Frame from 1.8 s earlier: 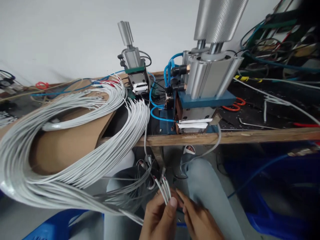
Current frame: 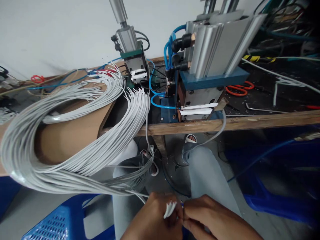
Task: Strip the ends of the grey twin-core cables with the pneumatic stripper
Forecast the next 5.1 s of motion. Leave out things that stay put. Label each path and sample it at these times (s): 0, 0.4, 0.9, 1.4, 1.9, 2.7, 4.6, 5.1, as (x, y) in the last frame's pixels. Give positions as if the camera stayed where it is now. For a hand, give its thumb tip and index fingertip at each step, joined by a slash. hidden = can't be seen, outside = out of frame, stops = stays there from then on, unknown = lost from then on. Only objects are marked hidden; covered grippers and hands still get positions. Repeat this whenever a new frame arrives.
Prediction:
bunch of grey cables: (170, 209) (170, 213) (156, 201) (175, 222) (153, 211) (159, 211) (157, 183) hidden
grey twin-core cable: (179, 204) (179, 203) (178, 202) (178, 201) (178, 200) (180, 199) (187, 204) (194, 174)
left hand: (171, 221)/(181, 225) (177, 224)/(178, 222) (180, 188)/(177, 195) (173, 226)/(180, 228) (173, 191)/(174, 202) (179, 191)/(178, 199) (187, 171)/(182, 186) unknown
right hand: (188, 222)/(181, 227) (184, 223)/(187, 235) (179, 196)/(177, 206) (183, 226)/(182, 232) (179, 198)/(172, 201) (182, 199)/(175, 198) (191, 204)/(183, 199) unknown

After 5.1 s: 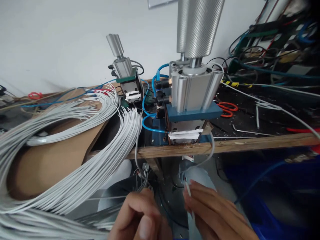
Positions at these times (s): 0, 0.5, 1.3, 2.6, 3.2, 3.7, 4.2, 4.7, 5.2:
bunch of grey cables: hidden hidden hidden hidden hidden (148, 187) (142, 212) (160, 208) (150, 210)
grey twin-core cable: (182, 216) (187, 169) (183, 168) (180, 167) (182, 170) (187, 203) (188, 237) hidden hidden

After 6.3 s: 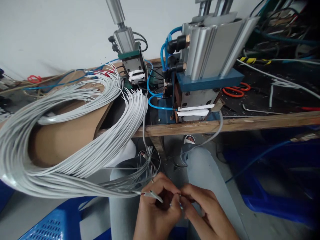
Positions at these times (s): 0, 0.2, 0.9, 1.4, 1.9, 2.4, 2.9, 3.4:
bunch of grey cables: (153, 196) (159, 187) (163, 200) (166, 205) (156, 201) (157, 202) (160, 199) (158, 201)
grey twin-core cable: (181, 205) hidden hidden hidden (176, 197) (179, 198) stops
left hand: (176, 194)/(180, 198) (174, 200)/(177, 202) (183, 203)/(175, 205) (179, 212)/(177, 211) (173, 188)/(175, 199) (176, 188)/(177, 199) (177, 185)/(179, 195) (176, 186)/(179, 195)
right hand: (180, 200)/(179, 209) (184, 207)/(189, 217) (182, 203)/(187, 218) (179, 209)/(181, 222) (176, 190)/(167, 196) (179, 190)/(175, 200) (179, 191)/(172, 196) (178, 191)/(171, 194)

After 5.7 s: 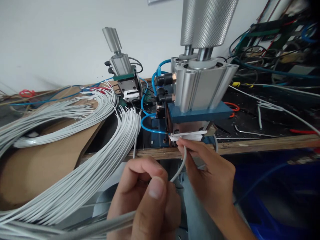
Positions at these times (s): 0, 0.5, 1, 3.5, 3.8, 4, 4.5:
bunch of grey cables: hidden hidden hidden (143, 207) (141, 223) (139, 215) (167, 219)
grey twin-core cable: (182, 165) (182, 165) (182, 164) (188, 236) outside outside hidden
right hand: (185, 150)/(178, 142) (185, 148)/(179, 141) (183, 147)/(179, 142) (187, 218)/(178, 218) unknown

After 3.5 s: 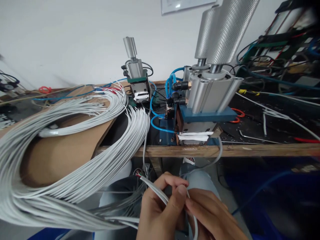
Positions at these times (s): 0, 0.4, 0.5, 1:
bunch of grey cables: (156, 191) (155, 203) (151, 198) (172, 209)
grey twin-core cable: (194, 217) (194, 231) (196, 228) hidden
left hand: (190, 185)/(187, 189) (184, 197)/(184, 200) (171, 200)/(175, 194) (179, 225)/(181, 230)

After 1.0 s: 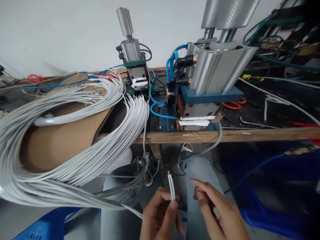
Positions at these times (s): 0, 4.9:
bunch of grey cables: (172, 188) (162, 190)
left hand: (178, 201)/(180, 205) (181, 184)/(178, 194)

